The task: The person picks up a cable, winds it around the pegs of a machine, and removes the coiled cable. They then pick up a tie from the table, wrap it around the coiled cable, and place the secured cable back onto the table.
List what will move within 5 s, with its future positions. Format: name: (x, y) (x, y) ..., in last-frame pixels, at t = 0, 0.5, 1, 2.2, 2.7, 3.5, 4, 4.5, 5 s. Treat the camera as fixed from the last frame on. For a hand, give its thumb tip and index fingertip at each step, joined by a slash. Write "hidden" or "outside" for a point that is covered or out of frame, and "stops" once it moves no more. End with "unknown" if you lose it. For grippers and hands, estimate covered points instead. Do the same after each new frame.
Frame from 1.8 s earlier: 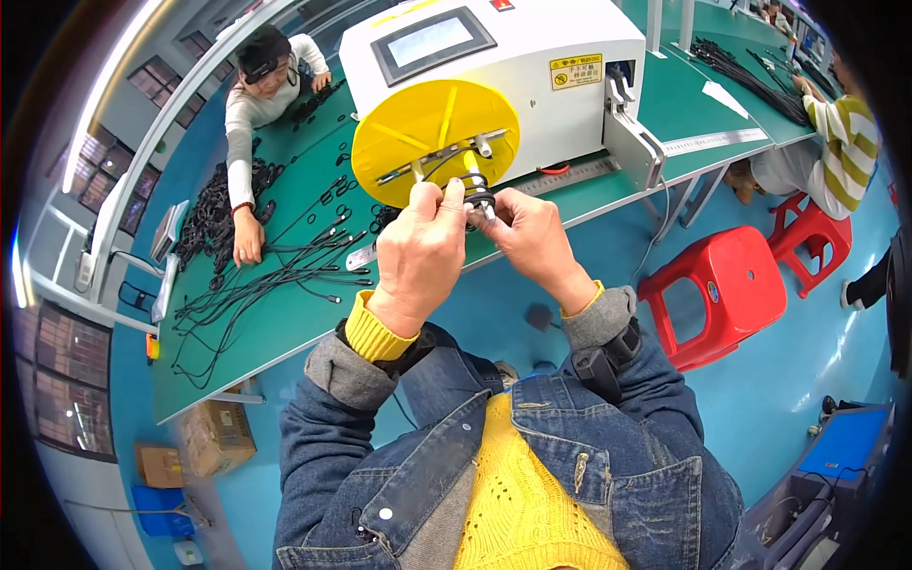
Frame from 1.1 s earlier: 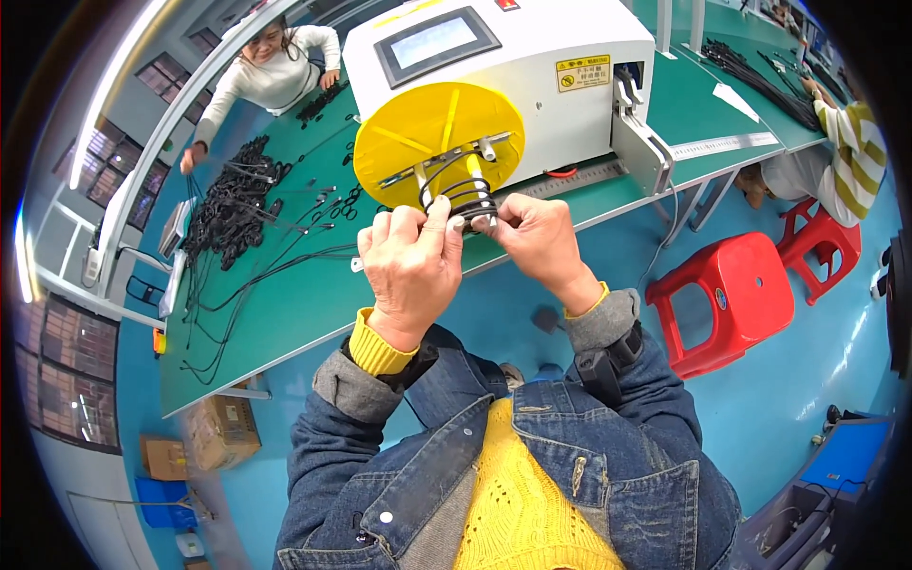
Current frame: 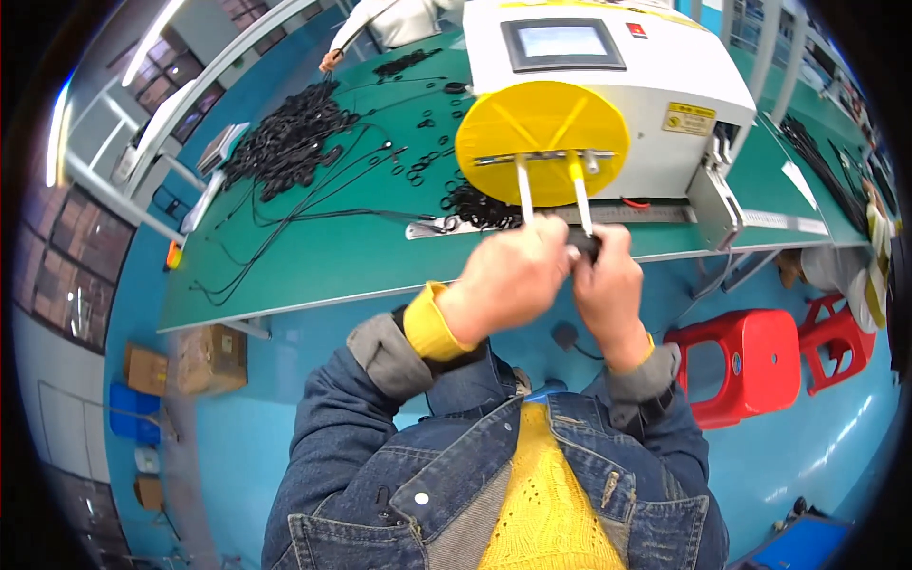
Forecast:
black cable: (581, 245) (522, 319) (529, 346) (518, 336) (481, 321) (479, 298) (527, 341) (503, 314) (510, 322)
black elastic tie: hidden hidden hidden hidden hidden (504, 333) (526, 365) (503, 332) hidden
left hand: (569, 258)/(553, 245) (536, 279)/(555, 300) (546, 365)/(542, 368) (528, 356)/(522, 358) (501, 331)/(499, 324) (503, 306)/(502, 309) (532, 370)/(537, 369) (513, 346)/(529, 322) (525, 344)/(519, 328)
right hand: (577, 249)/(592, 228) (537, 300)/(542, 289) (537, 337)/(537, 324) (527, 339)/(530, 322) (467, 305)/(489, 297) (518, 357)/(507, 360) (531, 343)/(515, 315) (560, 300)/(551, 297) (485, 323)/(509, 320)

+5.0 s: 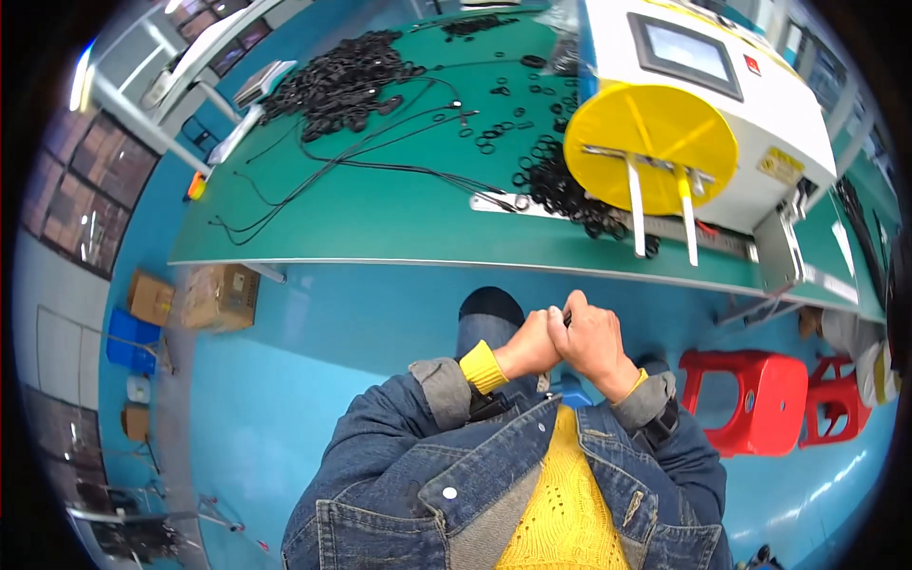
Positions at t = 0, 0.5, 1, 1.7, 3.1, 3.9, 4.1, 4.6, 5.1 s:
black cable: (566, 319) (441, 150) hidden hidden hidden hidden hidden hidden hidden
black cable: hidden hidden hidden hidden (562, 251) (516, 205) (500, 221) (490, 199) (613, 156)
left hand: (574, 344)/(570, 327) (462, 151)/(453, 168) (378, 134)/(374, 132) (337, 121)/(336, 121) (592, 262)/(607, 251) (627, 169)/(632, 159) (626, 171)/(628, 161) (617, 175)/(623, 161) (610, 172)/(616, 157)
right hand: (545, 317)/(569, 318) (541, 264)/(554, 261) (546, 272)/(559, 267) (542, 270)/(557, 267) (694, 297)/(709, 282) (691, 244)/(697, 240) (681, 305)/(685, 302) (680, 340)/(682, 339) (686, 354)/(687, 352)

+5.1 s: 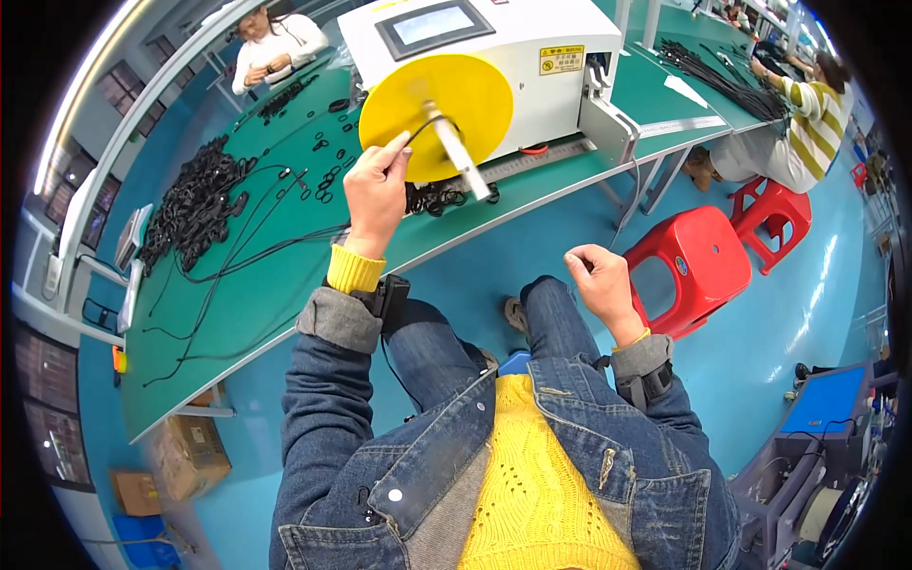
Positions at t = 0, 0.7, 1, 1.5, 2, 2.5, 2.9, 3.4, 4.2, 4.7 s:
black cable: (406, 142) (451, 149) (460, 142) (460, 147) (467, 160) (506, 198) (480, 317) (494, 307) (488, 306) (479, 303)
left hand: (409, 156)/(409, 141) (424, 188)/(419, 165) (447, 172)/(443, 147) (448, 164)/(427, 124) (459, 172)/(441, 149) (499, 211)/(480, 210) (491, 299)/(494, 283) (514, 326)/(514, 320) (501, 328)/(494, 331) (495, 323)/(491, 333)
right hand: (571, 256)/(572, 255) (559, 254)/(561, 253) (527, 206)/(531, 206) (470, 171)/(488, 130) (461, 189)/(478, 142) (495, 206)/(505, 185) (492, 308)/(499, 289) (495, 304)/(502, 287) (489, 307)/(479, 296) (475, 308)/(474, 301)

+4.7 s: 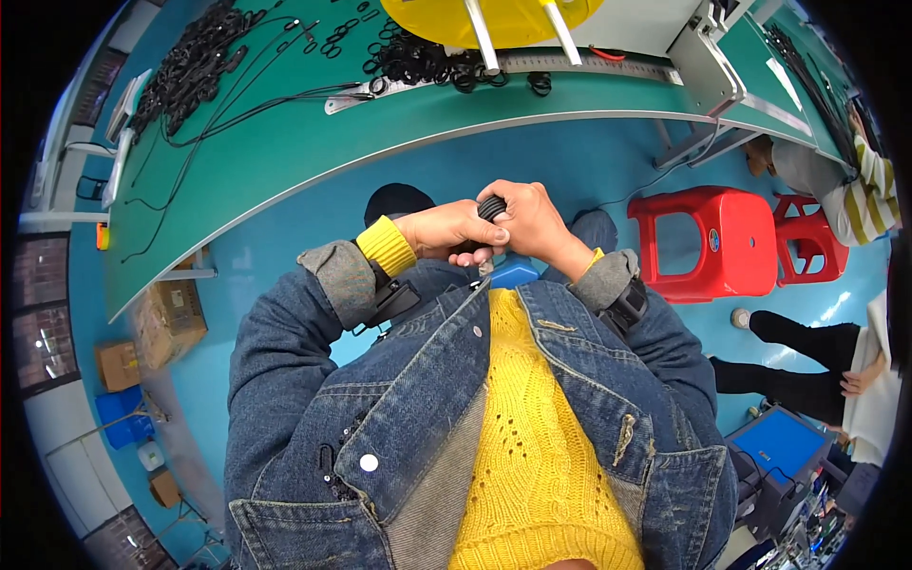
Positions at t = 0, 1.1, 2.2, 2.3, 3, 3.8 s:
black cable: (492, 209) (445, 89) (401, 71) (396, 73) (389, 123) (466, 174)
left hand: (504, 240)/(496, 249) (479, 95)/(475, 103) (417, 83)/(410, 76) (409, 81)/(402, 75) (432, 132)/(428, 128) (486, 205)/(484, 184)
right hand: (485, 214)/(486, 204) (502, 88)/(502, 82) (492, 80)/(491, 76) (491, 81)/(490, 77) (462, 152)/(449, 160) (468, 178)/(444, 146)

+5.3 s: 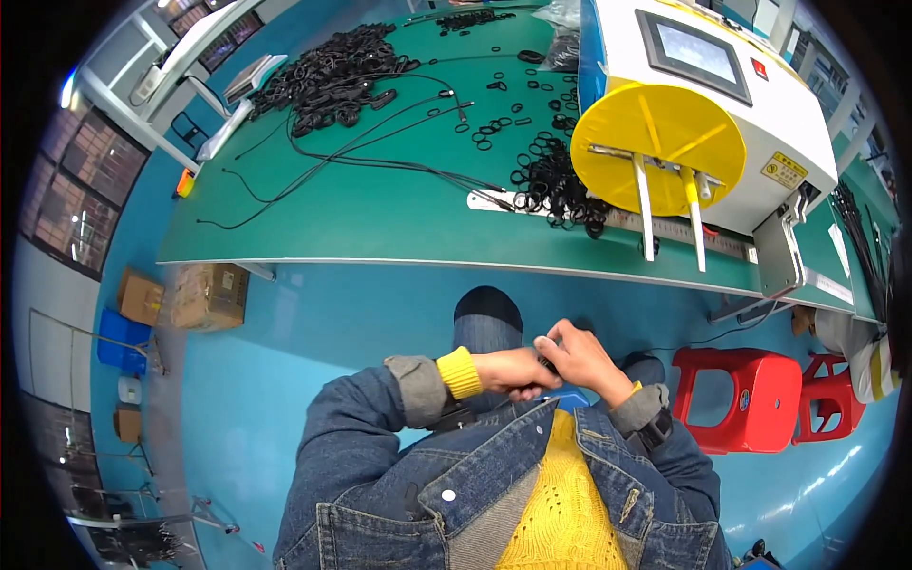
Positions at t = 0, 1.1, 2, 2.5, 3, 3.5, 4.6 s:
black cable: (410, 76) (314, 147) (414, 211) (368, 273) (526, 300) (429, 274) (423, 284)
left hand: (554, 381)/(547, 384) (433, 78)/(435, 80) (507, 269)/(516, 254) (364, 242)/(339, 233) (637, 295)/(652, 277) (656, 193)/(656, 183) (623, 181)/(625, 168)
right hand: (547, 337)/(561, 336) (588, 358)/(590, 365) (578, 345)/(582, 322) (649, 359)/(656, 341) (695, 306)/(711, 284) (688, 214)/(697, 224) (674, 321)/(675, 323)

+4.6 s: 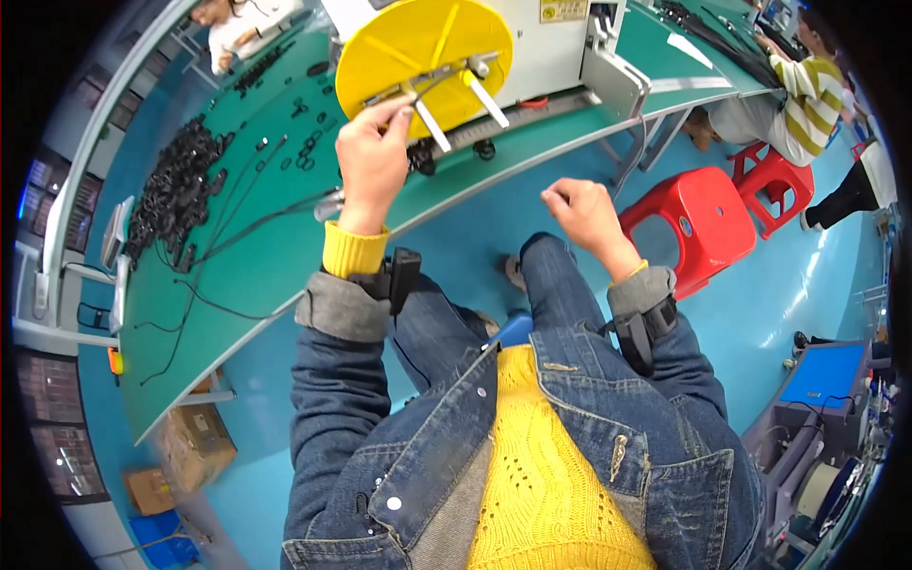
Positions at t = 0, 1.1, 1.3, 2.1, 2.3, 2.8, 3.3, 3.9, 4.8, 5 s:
black cable: (299, 302) (456, 98) (457, 96) (459, 112) (475, 113) (481, 110) (505, 113) (474, 217) (481, 275) (480, 272)
left hand: (407, 111)/(406, 100) (428, 137)/(419, 113) (447, 132)/(437, 103) (469, 148)/(441, 116) (467, 139)/(425, 95) (480, 139)/(427, 88) (487, 136)/(467, 112) (473, 212)/(470, 224) (509, 269)/(496, 285) (512, 284)/(498, 292)
right hand: (548, 194)/(552, 196) (543, 198)/(547, 199) (515, 153)/(518, 151) (499, 143)/(510, 141) (499, 126)/(506, 88) (480, 133)/(481, 68) (494, 123)/(503, 92) (484, 205)/(483, 189) (487, 256)/(488, 242) (478, 263)/(477, 251)

